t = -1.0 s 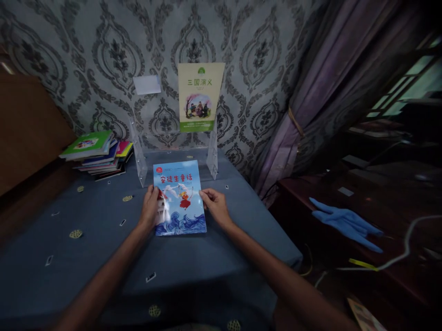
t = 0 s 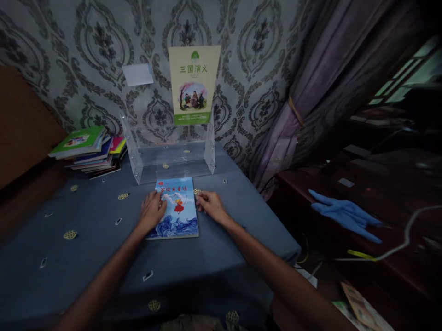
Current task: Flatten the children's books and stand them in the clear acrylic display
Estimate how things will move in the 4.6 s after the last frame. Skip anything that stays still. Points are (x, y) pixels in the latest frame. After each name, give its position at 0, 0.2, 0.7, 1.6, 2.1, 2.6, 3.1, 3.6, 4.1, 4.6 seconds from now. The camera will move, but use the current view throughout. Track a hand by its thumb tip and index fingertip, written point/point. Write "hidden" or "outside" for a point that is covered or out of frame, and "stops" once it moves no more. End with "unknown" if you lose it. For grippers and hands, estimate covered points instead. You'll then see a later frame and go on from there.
blue fairy-tale book: (174, 206) (175, 206) (161, 218) (159, 210) (158, 211) (159, 209) (158, 214) (156, 213) (159, 214) (161, 218)
left hand: (164, 200)/(164, 194) (166, 201)/(165, 193) (169, 193)/(171, 189) (189, 216)/(185, 204) (188, 214)/(185, 206) (181, 223)/(182, 209) (141, 253)/(141, 236) (138, 252)/(142, 243) (142, 216)/(143, 211) (155, 196)/(150, 202)
right hand: (194, 197)/(195, 201) (196, 197)/(194, 199) (179, 222)/(176, 218) (176, 182)/(171, 181) (194, 193)/(189, 197) (195, 197)/(191, 199) (168, 222)/(163, 223) (146, 245)/(137, 246) (168, 232)/(162, 232) (183, 215)/(178, 213)

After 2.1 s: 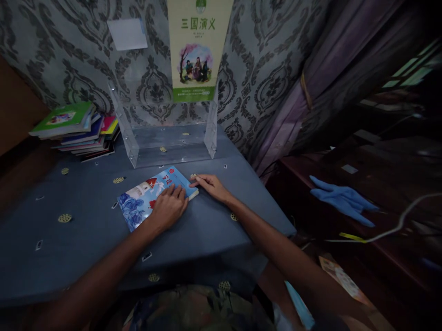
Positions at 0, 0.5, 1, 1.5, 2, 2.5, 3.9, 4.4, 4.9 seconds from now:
blue fairy-tale book: (156, 196) (157, 193) (156, 198) (154, 197) (158, 199) (160, 202) (182, 165) stops
left hand: (187, 198)/(184, 190) (180, 207)/(181, 193) (139, 236)/(139, 220) (136, 235)/(140, 226) (140, 201)/(140, 195) (153, 180)/(147, 187) (164, 166)/(164, 161) (168, 170)/(164, 162) (173, 172)/(167, 163)
right hand: (194, 177)/(188, 181) (195, 182)/(190, 183) (166, 206)/(161, 207) (144, 229)/(135, 230) (166, 217)/(161, 216) (182, 199)/(177, 198) (196, 174)/(198, 163) unknown

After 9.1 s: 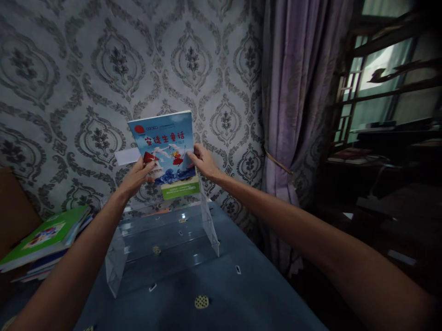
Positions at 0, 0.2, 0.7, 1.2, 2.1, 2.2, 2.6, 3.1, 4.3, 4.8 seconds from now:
blue fairy-tale book: (166, 152) (167, 155) (170, 168) (174, 169) stops
left hand: (157, 162)/(156, 157) (159, 165)/(157, 160) (162, 169)/(155, 164) (167, 172)/(162, 162) (165, 169)/(159, 165) stops
right hand: (185, 151)/(188, 153) (186, 154)/(187, 156) (191, 164)/(191, 159) (195, 166)/(191, 169) (195, 167)/(192, 172) (195, 167)/(192, 172) (195, 166)/(193, 171) (193, 161)/(191, 166) (142, 307)/(154, 325) outside

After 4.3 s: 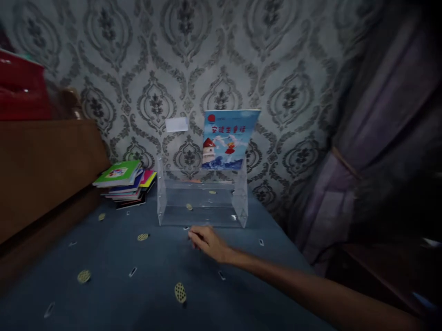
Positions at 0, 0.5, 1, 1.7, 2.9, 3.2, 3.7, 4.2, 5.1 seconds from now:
bright green picture book: (118, 172) (118, 172) (118, 172) (118, 172) (122, 247) (122, 246) (125, 234) (122, 248) (180, 289)
right hand: (188, 234)/(195, 247) (157, 268)/(168, 285) (163, 261)/(167, 279) (164, 261)/(169, 280) (153, 278)/(153, 290) (122, 308)/(115, 286) (142, 288)/(133, 278) (199, 255)/(192, 250) (238, 240)/(232, 232)

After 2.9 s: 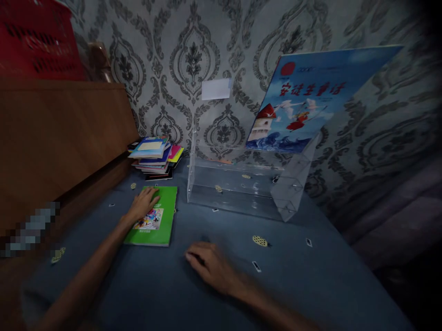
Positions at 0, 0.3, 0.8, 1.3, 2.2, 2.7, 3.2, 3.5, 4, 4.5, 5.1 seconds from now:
bright green picture book: (152, 216) (152, 214) (154, 204) (153, 219) (219, 274) (242, 285) (247, 288) (248, 290) (251, 293) (252, 296) (256, 292)
left hand: (158, 197)/(158, 191) (157, 193)/(159, 187) (157, 186)/(156, 180) (156, 197)/(155, 190) (220, 231)/(217, 217) (225, 234)/(224, 221) (220, 232)/(220, 224) (235, 238)/(237, 228) (260, 239)/(268, 234) (261, 242)/(270, 240) (276, 295)/(287, 285)
right hand: (185, 255)/(185, 264) (157, 272)/(150, 252) (174, 259)/(166, 248) (233, 242)/(223, 233) (278, 234)/(270, 223) (268, 245)/(257, 235) (267, 247)/(256, 237) (267, 247)/(257, 238) (269, 246)/(258, 236) (273, 245)/(261, 228) (270, 244)/(258, 231)

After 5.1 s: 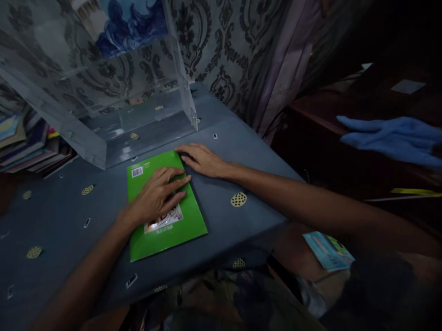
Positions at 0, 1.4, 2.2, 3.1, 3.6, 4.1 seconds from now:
left hand: (185, 192)/(195, 178) (126, 145)/(151, 149) (145, 159)/(159, 163) (165, 178)/(166, 153) (173, 196)/(176, 164) (182, 188)/(185, 157)
right hand: (182, 156)/(172, 152) (138, 191)/(131, 186) (138, 268)/(123, 255) (165, 253)/(151, 228) (166, 258)/(149, 237) (165, 262)/(151, 235)

